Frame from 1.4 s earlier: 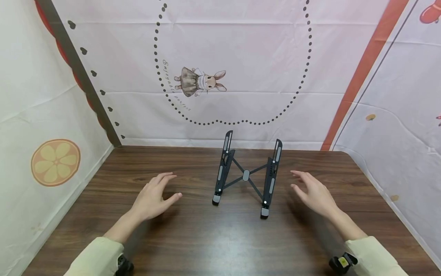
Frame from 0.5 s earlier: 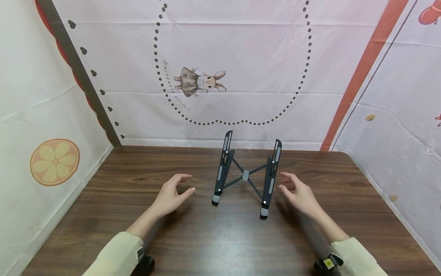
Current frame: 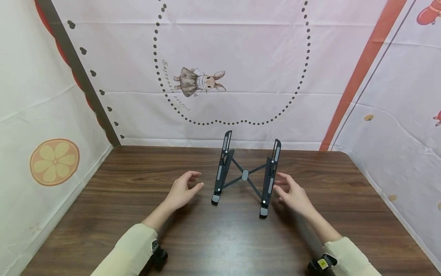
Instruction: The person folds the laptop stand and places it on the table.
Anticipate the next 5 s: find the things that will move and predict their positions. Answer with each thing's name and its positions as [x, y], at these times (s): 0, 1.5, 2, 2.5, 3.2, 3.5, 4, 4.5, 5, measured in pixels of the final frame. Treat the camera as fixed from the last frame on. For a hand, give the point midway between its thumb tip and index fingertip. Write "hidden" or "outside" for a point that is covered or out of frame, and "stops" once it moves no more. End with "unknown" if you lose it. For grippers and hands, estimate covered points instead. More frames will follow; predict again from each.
black folding laptop stand: [245, 176] [245, 175] [245, 175] [243, 175] [236, 174] [233, 174] [228, 173] stops
left hand: [198, 179] [215, 172] [216, 174] [214, 176] [206, 179] [204, 180] [199, 179] stops
right hand: [274, 180] [270, 183] [269, 184] [267, 182] [260, 179] [257, 178] [251, 178] stops

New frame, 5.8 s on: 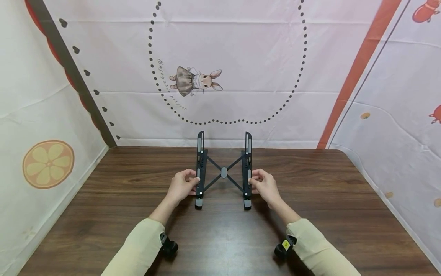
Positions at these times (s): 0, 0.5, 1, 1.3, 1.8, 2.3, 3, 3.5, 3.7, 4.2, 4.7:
left hand: [196, 178] [196, 178] [197, 178] [198, 178] [199, 178] [200, 178] [203, 178] [206, 178] [207, 178] [208, 178] [211, 178]
right hand: [246, 178] [246, 177] [246, 177] [246, 177] [244, 177] [242, 176] [240, 176] [237, 176] [236, 176] stops

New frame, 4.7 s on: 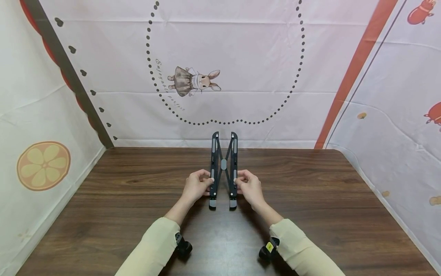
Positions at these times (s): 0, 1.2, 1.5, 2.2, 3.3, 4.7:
left hand: [210, 179] [218, 180] [220, 180] [221, 180] [222, 185] [226, 199]

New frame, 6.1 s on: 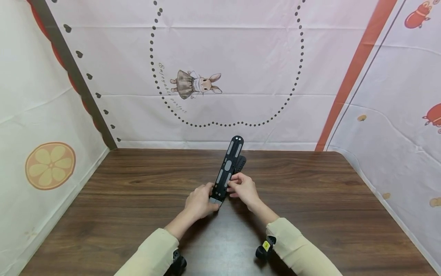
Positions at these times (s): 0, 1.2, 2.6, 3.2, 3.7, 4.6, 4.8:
left hand: [214, 196] [206, 193] [201, 189] [198, 192] [198, 194] [193, 185] [193, 184]
right hand: [226, 182] [239, 165] [246, 149] stops

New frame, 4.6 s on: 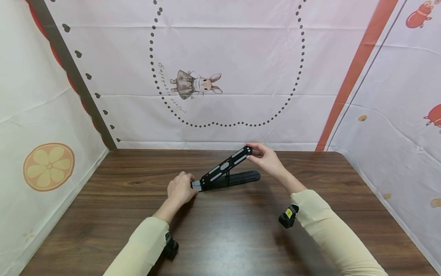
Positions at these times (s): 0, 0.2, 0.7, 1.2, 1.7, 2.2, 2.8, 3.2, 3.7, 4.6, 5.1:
left hand: [193, 186] [193, 185] [192, 182] [191, 178] [192, 176] [194, 176] [204, 173] stops
right hand: [244, 150] [244, 150] [244, 150] [244, 150] [244, 149] [244, 149] [244, 149] [244, 149] [244, 149] [250, 173] [252, 176]

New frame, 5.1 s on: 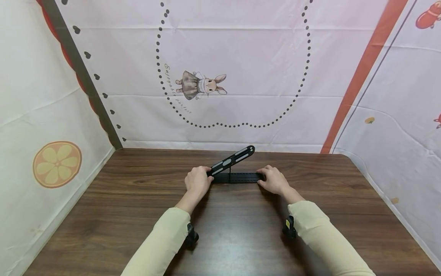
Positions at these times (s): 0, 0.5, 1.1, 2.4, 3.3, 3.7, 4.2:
black folding laptop stand: [229, 168] [229, 168] [231, 169] [234, 170] [236, 171] [237, 172] [235, 176]
left hand: [209, 173] [209, 173] [211, 171] [215, 167] [220, 164] stops
right hand: [256, 177] [256, 179] [258, 184] [261, 191] [260, 198] [260, 201] [253, 209]

